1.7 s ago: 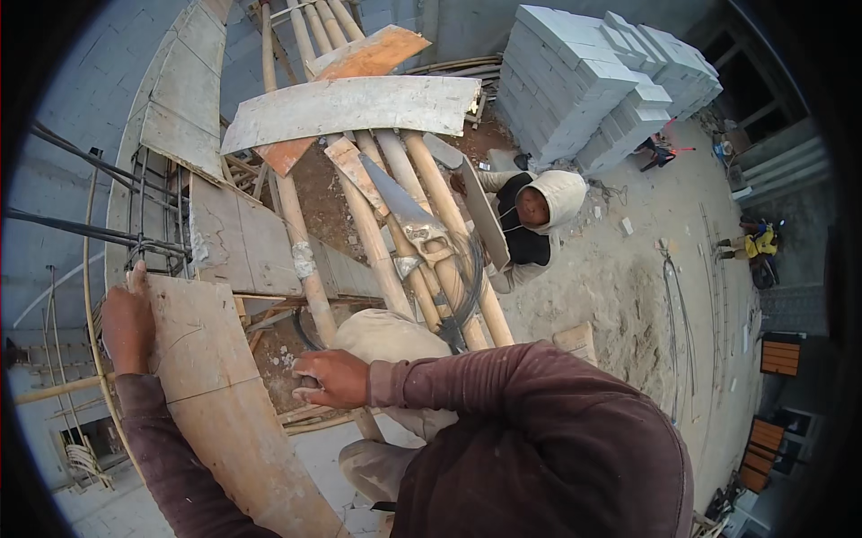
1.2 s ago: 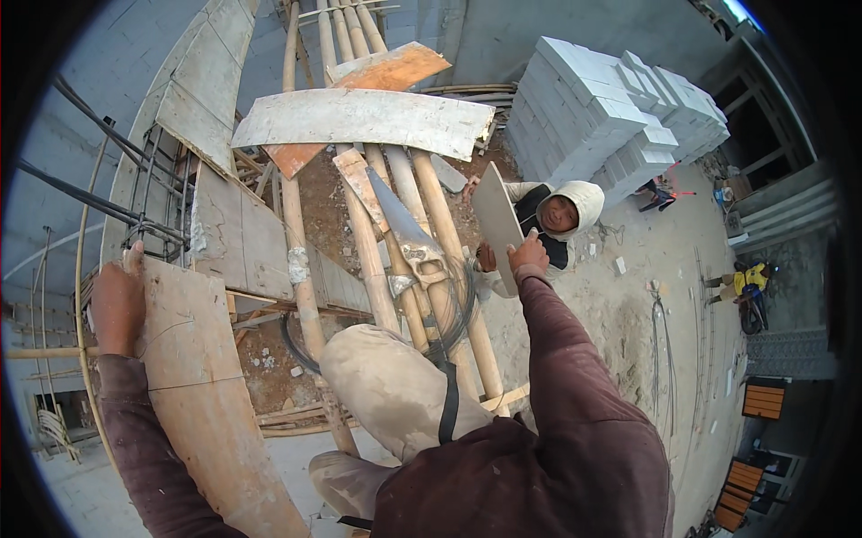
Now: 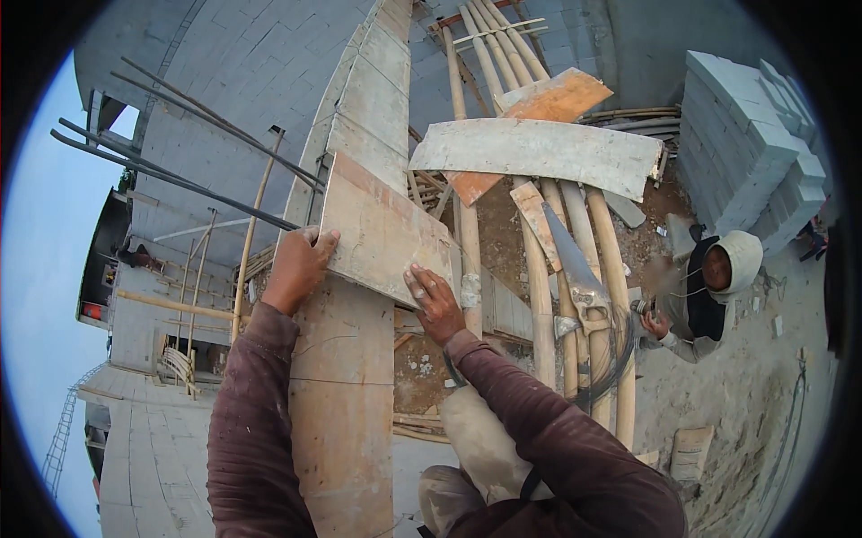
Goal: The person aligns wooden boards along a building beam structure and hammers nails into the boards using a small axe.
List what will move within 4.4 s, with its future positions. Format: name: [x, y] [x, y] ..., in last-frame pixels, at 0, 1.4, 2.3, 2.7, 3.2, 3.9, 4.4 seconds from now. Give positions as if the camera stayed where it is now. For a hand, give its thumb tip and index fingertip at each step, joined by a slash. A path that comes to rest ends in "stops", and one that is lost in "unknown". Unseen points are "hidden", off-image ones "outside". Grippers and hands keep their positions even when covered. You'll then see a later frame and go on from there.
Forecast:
short rectangular plywood board: [384, 231] [362, 234] [362, 231] [361, 221] [361, 217] [364, 219] [358, 223]
left hand: [335, 236]/[324, 247] [318, 235]/[309, 256] [321, 230]/[310, 253] [314, 225]/[298, 249] [315, 227]/[301, 250] [312, 223]/[301, 246] [308, 216]/[302, 236]
right hand: [421, 307]/[405, 274] [393, 308]/[398, 277] [400, 301]/[398, 276] [393, 295]/[392, 276] [382, 281]/[389, 264] [379, 308]/[390, 254] [406, 299]/[396, 253]

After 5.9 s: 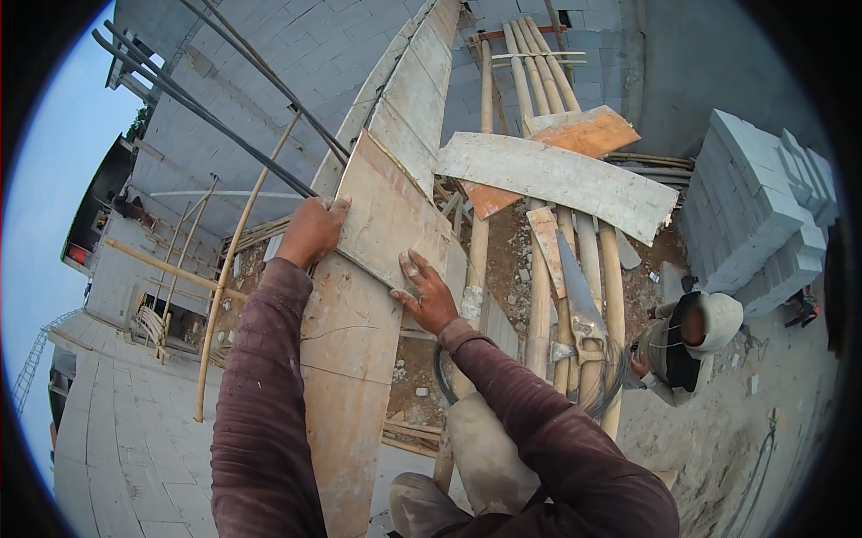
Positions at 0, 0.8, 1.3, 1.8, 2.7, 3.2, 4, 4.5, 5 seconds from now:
small axe with wooden handle: [560, 377] [565, 389] [562, 386] [568, 398] [541, 287] [424, 323] [420, 311] [419, 307] [424, 330]
left hand: [348, 199]/[338, 217] [337, 190]/[322, 211] [349, 195]/[326, 216] [350, 195]/[333, 218] [358, 198]/[340, 216] [359, 201]/[340, 220] [361, 199]/[338, 220] [356, 206]/[346, 225] [355, 213]/[341, 218]
right hand: [392, 295]/[402, 255] [562, 384]/[567, 385] [569, 384]/[581, 379] [555, 386]/[569, 376] [537, 282]/[547, 271] [427, 333]/[433, 310] [416, 317]/[430, 304] [413, 312]/[431, 303] [418, 336]/[430, 318]

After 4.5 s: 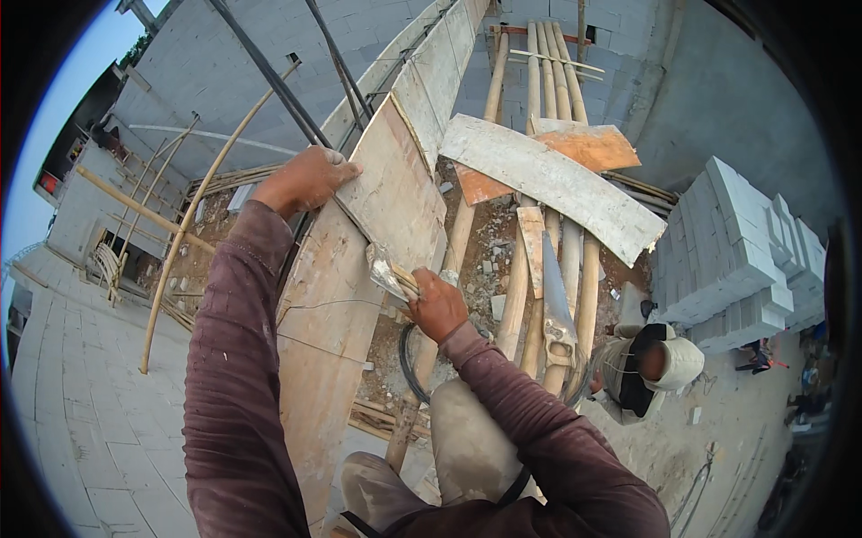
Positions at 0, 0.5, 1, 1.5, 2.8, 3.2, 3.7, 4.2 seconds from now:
short rectangular plywood board: [395, 191] [396, 193] [396, 194] [396, 195] [411, 198] [409, 197] [408, 196] [404, 203]
small axe with wooden handle: [415, 288] [417, 313] [417, 290] [426, 305] [472, 326] [452, 328] [446, 308] [452, 304]
left hand: [364, 165]/[345, 183] [360, 172]/[340, 175] [361, 174]/[335, 182] [360, 173]/[332, 174] [374, 184]/[358, 182] [379, 182]/[355, 181] [370, 183]/[352, 183] [375, 191]/[339, 185]
right hand: [397, 290]/[417, 283] [398, 316]/[414, 299] [402, 289]/[417, 283] [415, 307]/[426, 295] [457, 330]/[470, 317] [441, 337]/[452, 320] [434, 322]/[444, 301] [440, 313]/[455, 306]

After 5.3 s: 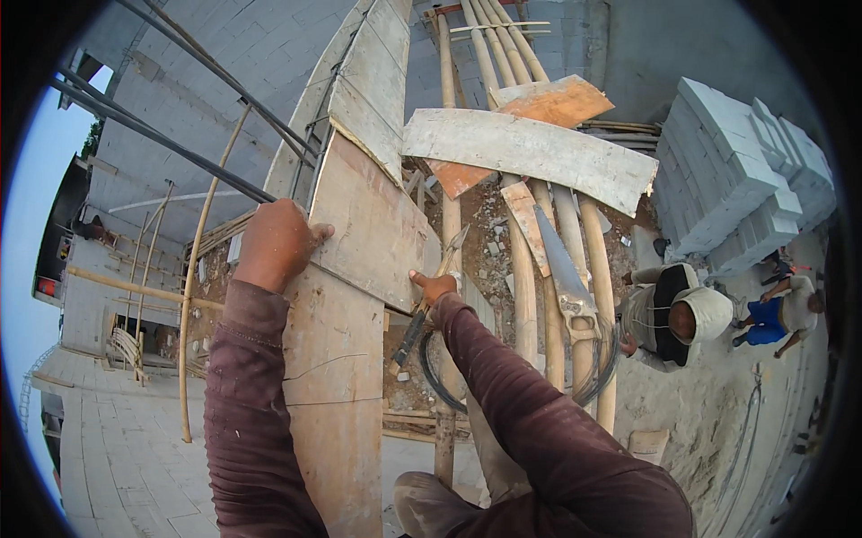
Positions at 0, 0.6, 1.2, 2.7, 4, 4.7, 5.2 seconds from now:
short rectangular plywood board: [372, 222] [368, 220] [374, 243] [383, 242] [373, 224] [368, 224] [379, 224]
small axe with wooden handle: [428, 299] [427, 294] [454, 298] [401, 129] [366, 112] [466, 284] [457, 338]
left hand: [327, 232]/[291, 236] [325, 227]/[286, 236] [318, 227]/[294, 237] [334, 221]/[322, 226] [329, 208]/[311, 225] [337, 202]/[319, 216] [335, 196]/[334, 193]
right hand: [407, 273]/[429, 286] [411, 266]/[421, 282] [430, 277]/[438, 293] [370, 143]/[392, 128] [345, 128]/[354, 109] [442, 289]/[456, 268] [438, 343]/[448, 318]

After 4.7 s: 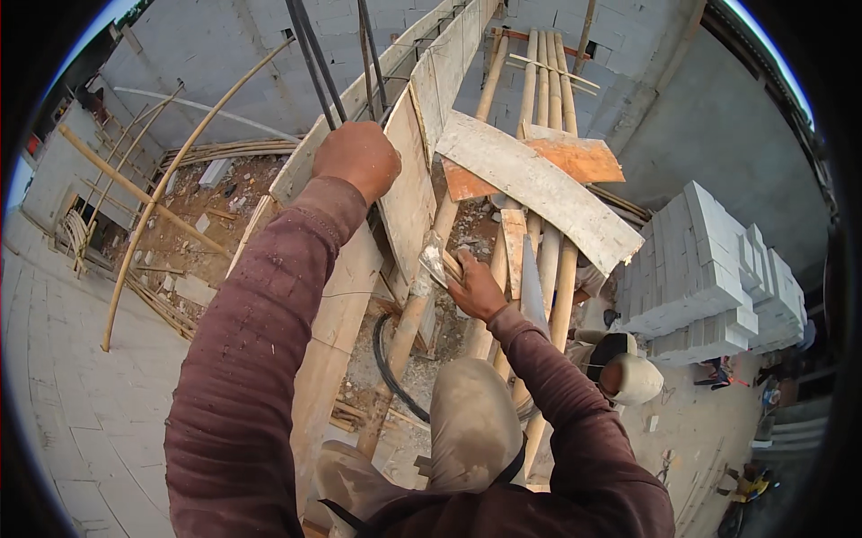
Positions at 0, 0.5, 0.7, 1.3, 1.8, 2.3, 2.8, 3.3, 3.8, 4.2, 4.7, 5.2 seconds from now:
short rectangular plywood board: [407, 186] [415, 190] [413, 183] [412, 192] [398, 194] [385, 196] [381, 188] [385, 186] [383, 172] stops
small axe with wooden handle: [458, 276] [441, 319] [430, 281] [473, 265] [404, 289] [400, 285] [398, 285] [403, 274] [407, 266] stops
left hand: [390, 154]/[364, 160] [390, 148]/[385, 146] [386, 149]/[376, 147] [378, 153]/[369, 154] [387, 158]/[354, 161] [366, 184]/[333, 179] [369, 163]/[340, 167] [370, 155]/[346, 157] [367, 144]/[346, 140] [363, 143]/[339, 139] [362, 149]/[339, 137] [357, 164]/[344, 127]
right hand: [436, 272]/[452, 259] [424, 317]/[438, 299] [416, 281]/[438, 275] [455, 258]/[467, 254] [405, 261]/[403, 281] [404, 252]/[401, 270] [401, 253]/[403, 272] [402, 249]/[410, 256] [401, 239]/[408, 250] [395, 248]/[400, 260] [390, 247]/[401, 264] [389, 247]/[397, 270]

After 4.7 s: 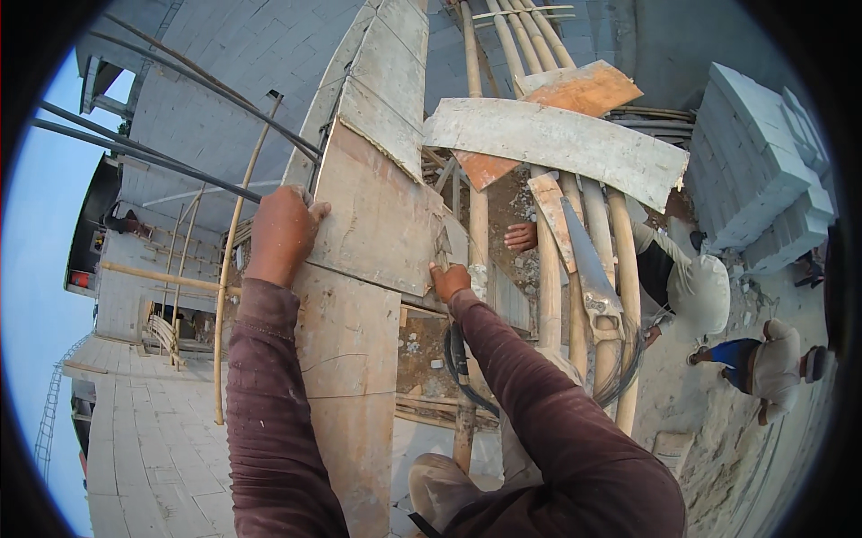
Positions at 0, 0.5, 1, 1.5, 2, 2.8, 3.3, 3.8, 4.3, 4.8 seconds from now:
short rectangular plywood board: [376, 215] [378, 213] [368, 202] [372, 210] [369, 205] [375, 202] [385, 201] [408, 210] [395, 213] [394, 213]
small axe with wooden handle: [446, 280] [448, 277] [449, 281] [458, 276] [432, 329] [446, 321] [495, 340] [587, 423] outside hidden
left hand: [326, 211]/[302, 211] [331, 224]/[302, 199] [424, 268]/[418, 244] [408, 282]/[398, 276] [392, 271]/[388, 264] [413, 262]/[403, 248] [432, 262]/[425, 249] [447, 277]/[445, 262] [442, 285]/[434, 269] [439, 289]/[431, 270]
right hand: [427, 265]/[447, 276] [426, 265]/[446, 282] [427, 266]/[448, 275] [448, 252]/[455, 265] [427, 302]/[421, 308] [441, 286]/[428, 300] [495, 314]/[488, 319] [579, 377]/[554, 395] outside unknown

